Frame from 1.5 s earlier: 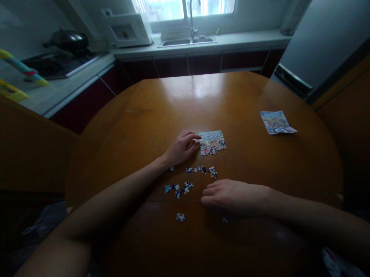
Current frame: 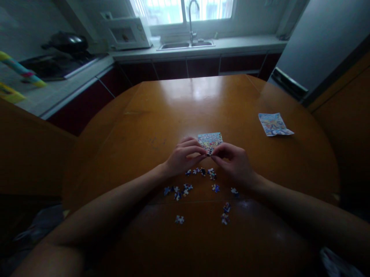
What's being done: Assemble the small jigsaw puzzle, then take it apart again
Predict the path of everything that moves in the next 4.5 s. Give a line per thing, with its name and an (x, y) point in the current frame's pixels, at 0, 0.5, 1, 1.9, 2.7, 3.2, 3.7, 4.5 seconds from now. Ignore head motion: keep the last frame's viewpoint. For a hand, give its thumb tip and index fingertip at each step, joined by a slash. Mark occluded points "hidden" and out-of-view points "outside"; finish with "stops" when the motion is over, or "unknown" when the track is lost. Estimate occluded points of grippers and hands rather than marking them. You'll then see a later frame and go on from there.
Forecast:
left hand: (207, 157)/(206, 156) (204, 159)/(205, 158) (205, 159)/(203, 159) (206, 161)/(214, 156) (200, 148)/(206, 145) (198, 145)/(203, 145) (195, 143)/(199, 142) (193, 143)/(198, 141)
right hand: (212, 157)/(214, 157) (211, 157)/(213, 156) (211, 162)/(211, 161) (220, 154)/(218, 158) (218, 148)/(217, 135) (225, 141)/(222, 133) (230, 139)/(224, 136) (228, 140)/(223, 138)

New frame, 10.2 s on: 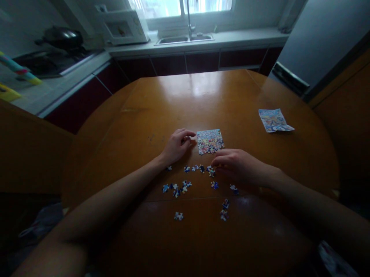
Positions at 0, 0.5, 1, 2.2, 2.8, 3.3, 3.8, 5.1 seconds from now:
pale pink and blue jigsaw piece: (224, 215) (224, 215) (224, 215) hidden (224, 144) (224, 141) (224, 142) (223, 155)
right hand: (218, 169)/(213, 172) (219, 165)/(217, 169) (219, 190)/(220, 188) (223, 216)/(222, 218) (226, 145)/(224, 143) (225, 143)/(225, 139) (226, 143)/(224, 141) (225, 158)/(224, 159)

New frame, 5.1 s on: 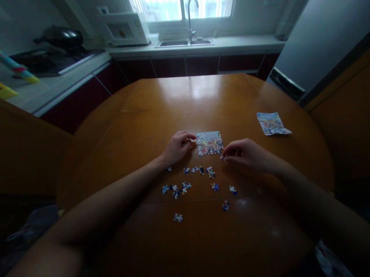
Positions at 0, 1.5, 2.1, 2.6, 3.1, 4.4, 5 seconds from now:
pale pink and blue jigsaw piece: (223, 157) (225, 179) stops
left hand: (190, 142)/(196, 140) (198, 164)/(199, 165) (196, 144)/(183, 150) (196, 146)/(185, 151) (194, 139)/(192, 143) (193, 142)/(194, 142) (193, 142)/(194, 143)
right hand: (225, 160)/(224, 161) (227, 172)/(229, 176) (225, 169)/(233, 175) (225, 169)/(233, 175) (222, 157)/(223, 160) (222, 157)/(217, 159) (223, 158)/(218, 159)

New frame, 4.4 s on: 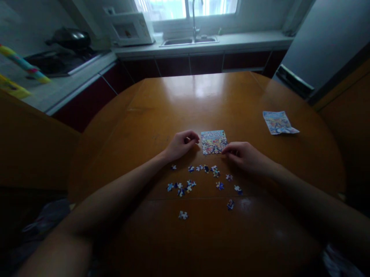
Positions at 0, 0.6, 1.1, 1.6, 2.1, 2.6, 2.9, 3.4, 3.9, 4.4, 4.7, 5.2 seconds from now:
pale blue-gray jigsaw piece: (183, 215) (183, 215) (183, 215) (183, 215) (183, 215) (183, 215) (183, 215) (183, 215) (183, 215) (183, 215) (183, 215) (200, 200)
left hand: (197, 140)/(198, 141) (197, 141)/(198, 141) (197, 141)/(198, 142) (198, 142)/(198, 142) (198, 141)/(198, 142) (198, 145)/(205, 145) (200, 147)/(205, 148) (197, 145)/(203, 147) (195, 143)/(201, 144) (194, 187)/(203, 187) (180, 216)/(184, 215) (197, 198)/(200, 197)
right hand: (226, 156)/(221, 158) (227, 157)/(223, 158) (227, 160)/(224, 162) (228, 167)/(226, 171) (229, 155)/(229, 161) (233, 149)/(226, 150) (234, 149)/(224, 151) (234, 149)/(224, 151) (234, 149)/(225, 151) (235, 149)/(226, 151) (236, 145)/(227, 147) (236, 143)/(228, 144)

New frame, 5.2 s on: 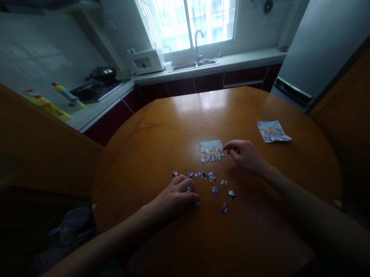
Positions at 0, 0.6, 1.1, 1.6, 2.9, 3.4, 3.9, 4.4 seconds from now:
pale blue-gray jigsaw piece: (198, 203) (199, 196) stops
small white and blue jigsaw piece: (175, 174) (175, 174) (175, 174) (184, 175) stops
left hand: (196, 202)/(199, 201) (188, 157)/(190, 158) (176, 171)/(174, 172) (184, 176)/(182, 176) (190, 178)/(192, 176) (191, 170)/(192, 173) (191, 170)/(194, 172) (188, 165)/(193, 167)
right hand: (230, 151)/(223, 152) (229, 154)/(223, 155) (227, 158)/(221, 159) (226, 158)/(220, 160) (231, 149)/(226, 150) (228, 152)/(223, 153) (222, 158)/(216, 159) (224, 155)/(219, 155)

